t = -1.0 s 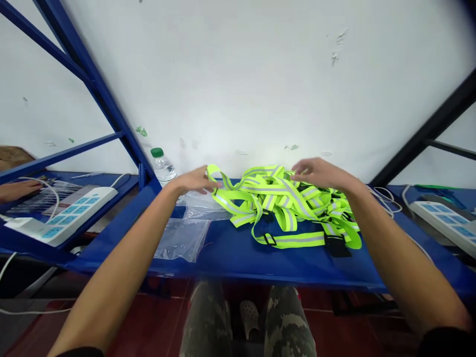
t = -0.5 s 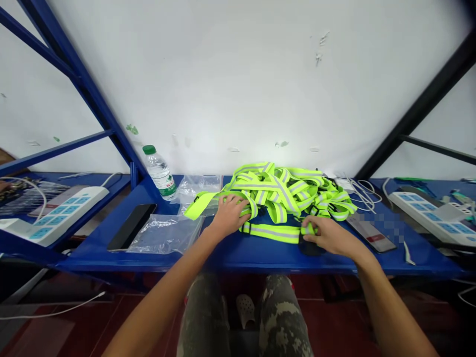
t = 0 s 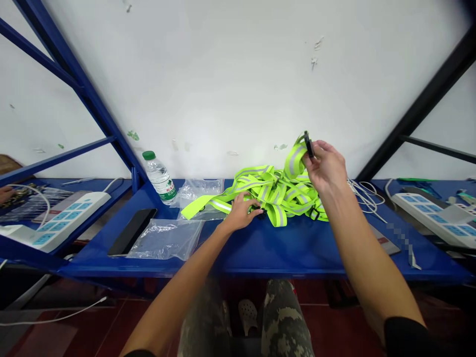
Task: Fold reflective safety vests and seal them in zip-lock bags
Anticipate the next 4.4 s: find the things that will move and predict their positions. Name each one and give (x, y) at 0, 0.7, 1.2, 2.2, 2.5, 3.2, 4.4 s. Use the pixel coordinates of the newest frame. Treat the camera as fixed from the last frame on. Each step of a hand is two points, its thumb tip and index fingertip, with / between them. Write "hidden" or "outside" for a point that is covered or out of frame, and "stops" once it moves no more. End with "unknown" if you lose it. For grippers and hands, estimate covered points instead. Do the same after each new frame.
neon yellow reflective strap vest with black buckle: (260, 193) (253, 202) (253, 202) (253, 202) (253, 203) (259, 191) (263, 188)
left hand: (262, 208)/(260, 205) (255, 201)/(252, 208) (251, 196)/(249, 212) (249, 193)/(248, 192) (251, 193)/(252, 189) (258, 198)/(263, 168) (245, 156)/(254, 155)
right hand: (307, 143)/(316, 146) (266, 188)/(270, 185) (264, 194)/(268, 192) (261, 200)/(265, 202) (269, 208)/(268, 193) (268, 192)/(268, 171) (274, 185)/(277, 187)

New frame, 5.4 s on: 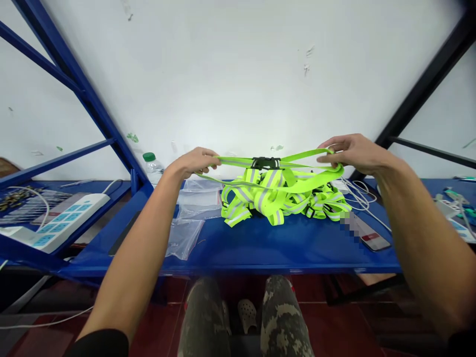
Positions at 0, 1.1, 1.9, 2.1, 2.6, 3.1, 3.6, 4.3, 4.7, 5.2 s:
neon yellow reflective strap vest with black buckle: (266, 183) (266, 197) (269, 205) (259, 169) (239, 207) (234, 214) (228, 217) (226, 212) stops
pile of neon yellow reflective vests: (315, 199) (315, 199) (315, 199) (315, 199) (315, 199) (315, 199) (315, 199) (315, 199) (303, 196) (301, 194)
left hand: (221, 167)/(220, 166) (217, 178)/(216, 182) (222, 208)/(223, 210) (214, 146)/(208, 151) (206, 222)/(201, 214) (243, 241)/(241, 220) (236, 230)/(235, 214) (220, 216)/(222, 211) (232, 224)/(232, 214) (237, 231)/(237, 219)
right hand: (315, 157)/(322, 151) (320, 184)/(315, 180) (318, 180)/(304, 179) (319, 140)/(302, 136) (278, 214)/(266, 210) (256, 230)/(251, 220) (248, 214)/(241, 204) (248, 219)/(243, 205) (268, 200)/(264, 194) (254, 205)/(248, 187)

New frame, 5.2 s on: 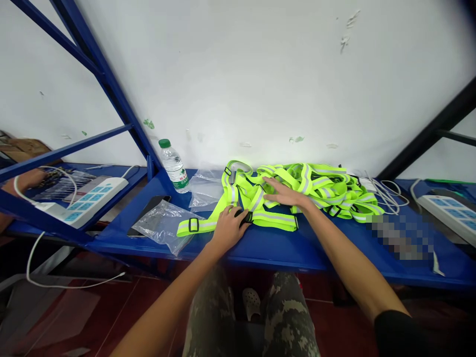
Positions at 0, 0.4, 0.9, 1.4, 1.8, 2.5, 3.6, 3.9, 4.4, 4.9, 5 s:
neon yellow reflective strap vest with black buckle: (241, 204) (242, 203) (244, 202) (246, 203) (245, 202) (241, 199) (242, 197) (242, 202) (245, 199) (249, 197) (249, 197)
clear zip-lock bag: (164, 224) (164, 224) (164, 224) (164, 224) (164, 224) (164, 224) (164, 224) (164, 224) (166, 236) (174, 235) (174, 235)
left hand: (249, 223)/(249, 212) (256, 228)/(250, 213) (257, 223)/(252, 211) (258, 221)/(252, 211) (277, 229)/(268, 214) (252, 208)/(248, 207) (241, 222)/(243, 215) (227, 232)/(220, 209) (233, 223)/(221, 209) (258, 224)/(263, 211) (257, 225)/(263, 213)
right hand: (267, 198)/(262, 179) (278, 186)/(276, 184) (285, 193)/(285, 198) (292, 227)/(293, 222) (298, 207)/(294, 197) (265, 221)/(256, 216) (254, 226)/(244, 215) (261, 225)/(253, 217) (262, 224)/(257, 217) (267, 227)/(261, 224) (269, 227)/(264, 223)

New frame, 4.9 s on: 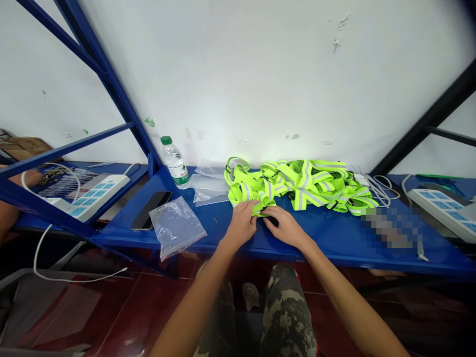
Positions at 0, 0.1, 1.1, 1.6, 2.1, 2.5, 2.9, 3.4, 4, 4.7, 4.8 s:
left hand: (256, 216)/(260, 203) (255, 217)/(261, 205) (252, 223)/(255, 212) (256, 227)/(253, 211) (254, 219)/(254, 210) (256, 218)/(256, 205) (255, 218)/(243, 205) (251, 210)/(249, 210) (249, 204)/(246, 210) (244, 198)/(245, 211) (245, 197)/(245, 210)
right hand: (264, 219)/(259, 216) (266, 218)/(262, 214) (260, 212)/(255, 209) (262, 222)/(254, 220) (255, 227)/(250, 212) (258, 219)/(253, 214) (260, 217)/(255, 212) (257, 220)/(252, 216) (251, 221)/(250, 213) (247, 215)/(254, 217) (247, 213)/(254, 216)

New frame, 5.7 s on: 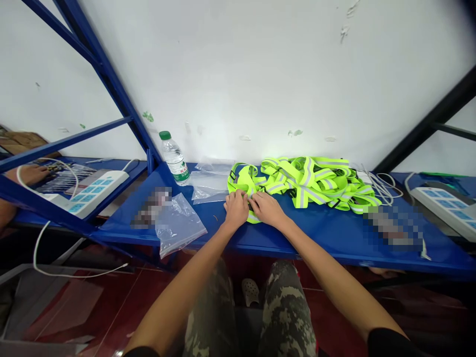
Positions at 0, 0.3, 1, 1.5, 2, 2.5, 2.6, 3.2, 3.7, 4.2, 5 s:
left hand: (246, 196)/(245, 196) (251, 200)/(251, 201) (252, 199)/(250, 201) (252, 194)/(246, 205) (252, 193)/(248, 200) (248, 193)/(246, 195) (248, 193)/(246, 194) (248, 194)/(242, 187) (249, 195)/(245, 184) (251, 195)/(250, 182) (246, 192)/(248, 191)
right hand: (251, 201)/(253, 206) (253, 201)/(256, 204) (258, 215)/(254, 208) (258, 203)/(255, 204) (255, 198)/(255, 200) (254, 198)/(253, 199) (256, 198)/(254, 197) (269, 196)/(266, 194) (261, 208)/(259, 198) (258, 216)/(257, 201) (257, 204)/(257, 196)

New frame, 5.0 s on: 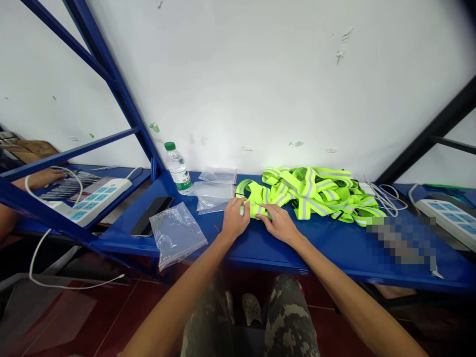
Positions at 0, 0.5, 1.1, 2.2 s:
right hand: (258, 215)/(259, 207) (259, 204)/(260, 213) (261, 198)/(263, 210) (257, 216)/(257, 209)

